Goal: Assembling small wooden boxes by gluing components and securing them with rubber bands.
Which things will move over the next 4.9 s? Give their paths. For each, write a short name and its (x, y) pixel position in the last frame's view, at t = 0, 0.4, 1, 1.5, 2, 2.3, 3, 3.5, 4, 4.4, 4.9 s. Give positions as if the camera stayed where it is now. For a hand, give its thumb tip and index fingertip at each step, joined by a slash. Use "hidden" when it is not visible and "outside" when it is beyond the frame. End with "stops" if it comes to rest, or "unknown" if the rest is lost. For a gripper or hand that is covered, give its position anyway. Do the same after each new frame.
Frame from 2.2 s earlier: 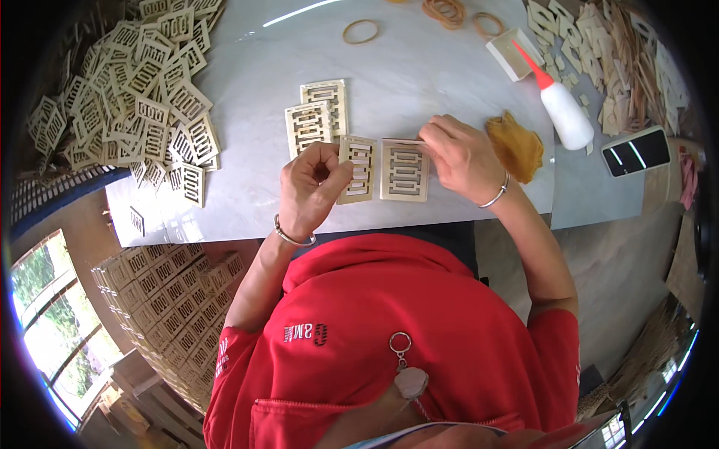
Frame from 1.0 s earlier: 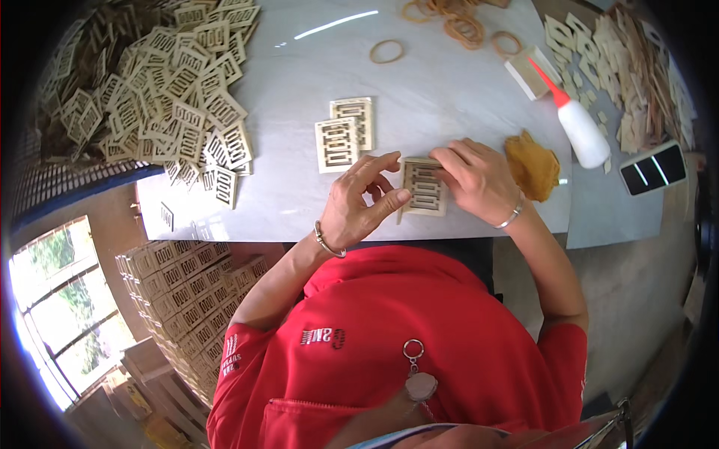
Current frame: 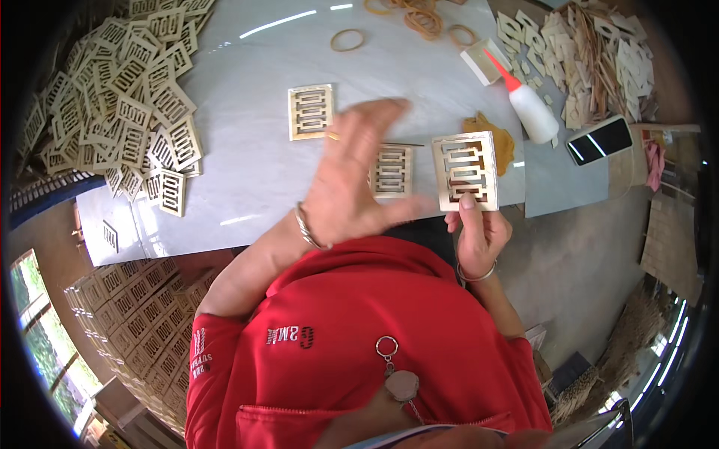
small slotted wooden box assembly: (392, 171) (394, 171) (398, 170) (391, 170) (391, 170) (391, 170) (399, 174) (397, 174) (402, 175) (398, 192) (391, 198)
slotted wooden panel: (465, 172) (437, 170) (424, 176) stops
slotted wooden panel: (311, 111) (311, 111) (311, 111) (311, 111) (328, 108) (426, 145) (405, 174) (403, 174) (405, 175) (399, 193) (393, 190)
left hand: (419, 193)/(404, 109) (401, 144)/(378, 128) (403, 146)/(381, 124) (386, 146)/(361, 107) (336, 143)/(310, 81) (427, 205)/(395, 112) (375, 186)/(366, 164) (379, 188)/(369, 167) (374, 186)/(365, 167) (372, 205)/(366, 186) (364, 193)/(359, 198)
right hand: (462, 196)/(453, 191) (434, 191)/(434, 189) (415, 198)/(419, 190) (422, 212)/(436, 179) (451, 191)/(472, 144) (413, 222)/(429, 117) (427, 206)/(404, 159) (421, 208)/(400, 158) (431, 181)/(428, 153) (421, 201)/(418, 179) (420, 188)/(412, 183)

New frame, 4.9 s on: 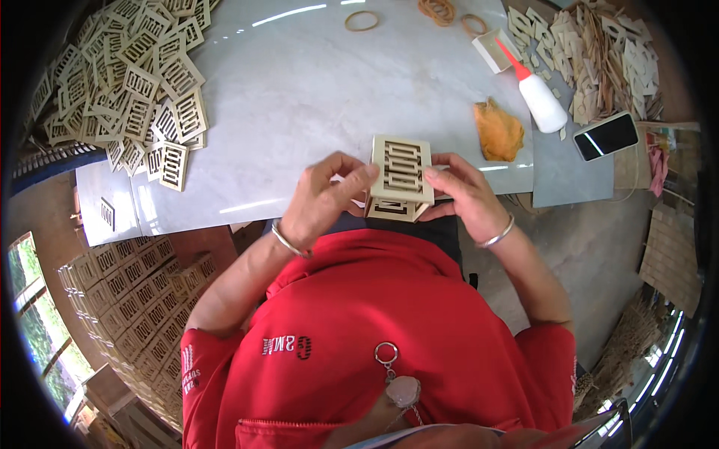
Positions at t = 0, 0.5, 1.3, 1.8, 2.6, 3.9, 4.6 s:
small slotted wooden box assembly: (399, 177) (401, 154) (381, 139) (377, 136) (370, 97) (379, 129) (373, 129)
slotted wooden panel: (429, 154) (429, 154) (404, 134) (402, 132) (392, 94) (403, 126) (399, 128)
tan rubber band: (362, 21) (362, 21) (362, 21) (362, 21) (358, 46) (378, 108) hidden
left hand: (373, 167)/(367, 175) (351, 131)/(346, 117) (347, 162)/(345, 103) (342, 160)/(342, 100) (357, 45)/(350, 26) (340, 136)/(340, 126) (314, 130)/(318, 107)
right hand: (431, 166)/(421, 164) (440, 148)/(438, 117) (404, 157)/(398, 95) (403, 156)/(397, 91) (378, 32)/(382, 29) (414, 141)/(408, 130) (478, 25)/(480, 25)

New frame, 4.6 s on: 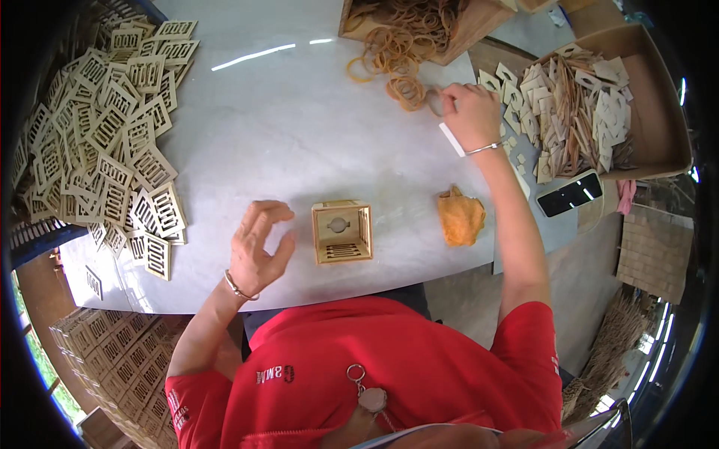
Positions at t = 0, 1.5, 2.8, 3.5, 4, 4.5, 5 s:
tan rubber band: (436, 101) (342, 201) (338, 199) hidden hidden hidden hidden
left hand: (288, 233)/(290, 215) (317, 259)/(307, 258) (312, 200)/(309, 202) (324, 232)/(309, 197) (323, 239)/(310, 200) (316, 260)/(325, 241) (371, 253)/(361, 243)
right hand: (445, 99)/(447, 98) (381, 251)/(392, 254) (370, 190)/(367, 195) (335, 207)/(342, 194) (334, 208)/(339, 191) (384, 242)/(370, 225) (383, 211)/(379, 185)

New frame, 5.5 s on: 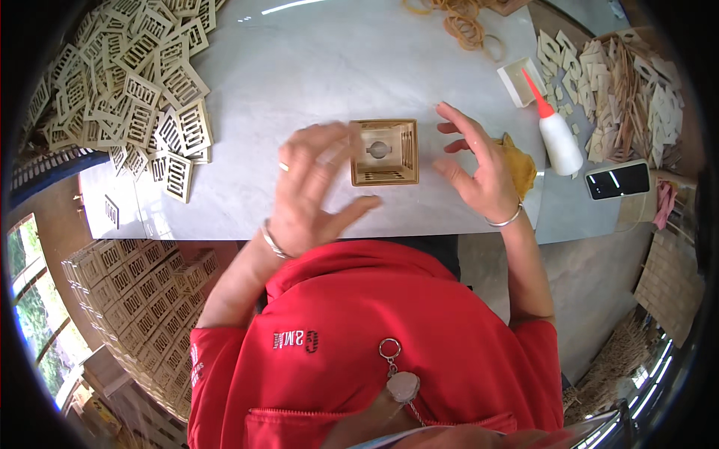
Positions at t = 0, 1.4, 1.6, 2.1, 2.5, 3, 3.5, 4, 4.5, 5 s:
small slotted wooden box assembly: (384, 153) (380, 156) (368, 156) (167, 270) (174, 295) (174, 292) hidden hidden hidden hidden
white glue bottle with red nozzle: (558, 139) (558, 139) (558, 139) (558, 139) (558, 139) (558, 139) (558, 139) (549, 134) (575, 141) (614, 171)
slotted wooden panel: (178, 177) (178, 177) (178, 177) (178, 177) (178, 177) (178, 177) (178, 177) (170, 165) (162, 149) (339, 147)
left hand: (373, 199)/(365, 142) (348, 181)/(345, 124) (348, 203)/(338, 144) (186, 286)/(179, 288) (185, 294)/(180, 298) (184, 290)/(179, 295) (169, 272)/(158, 274) (202, 181)/(179, 165) (180, 168)/(176, 175) (316, 150)/(313, 144)
right hand: (432, 160)/(440, 111) (407, 178)/(401, 122) (394, 180)/(391, 126) (380, 186)/(359, 139) (388, 185)/(372, 147) (389, 186)/(375, 150) (451, 148)/(447, 114) (553, 150)/(568, 136) (573, 143)/(593, 139) (599, 163)/(631, 147)

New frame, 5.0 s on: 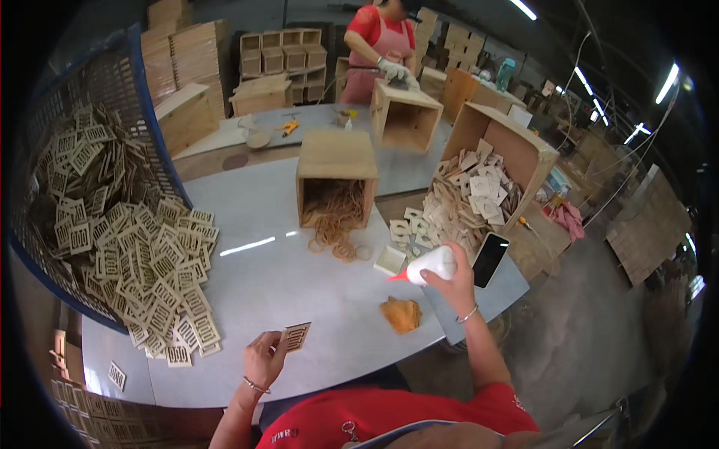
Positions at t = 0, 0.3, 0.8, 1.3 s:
white glue bottle with red nozzle: (430, 267) (422, 277) (370, 287) (357, 291)
slotted wooden panel: (295, 337) (306, 339) stops
left hand: (283, 339)/(281, 337) (294, 340)/(295, 342) (301, 333)/(304, 335) (298, 337)/(300, 339)
right hand: (428, 271)/(447, 244) (431, 275)/(435, 254) (389, 282)/(397, 248) (377, 288)/(384, 250)

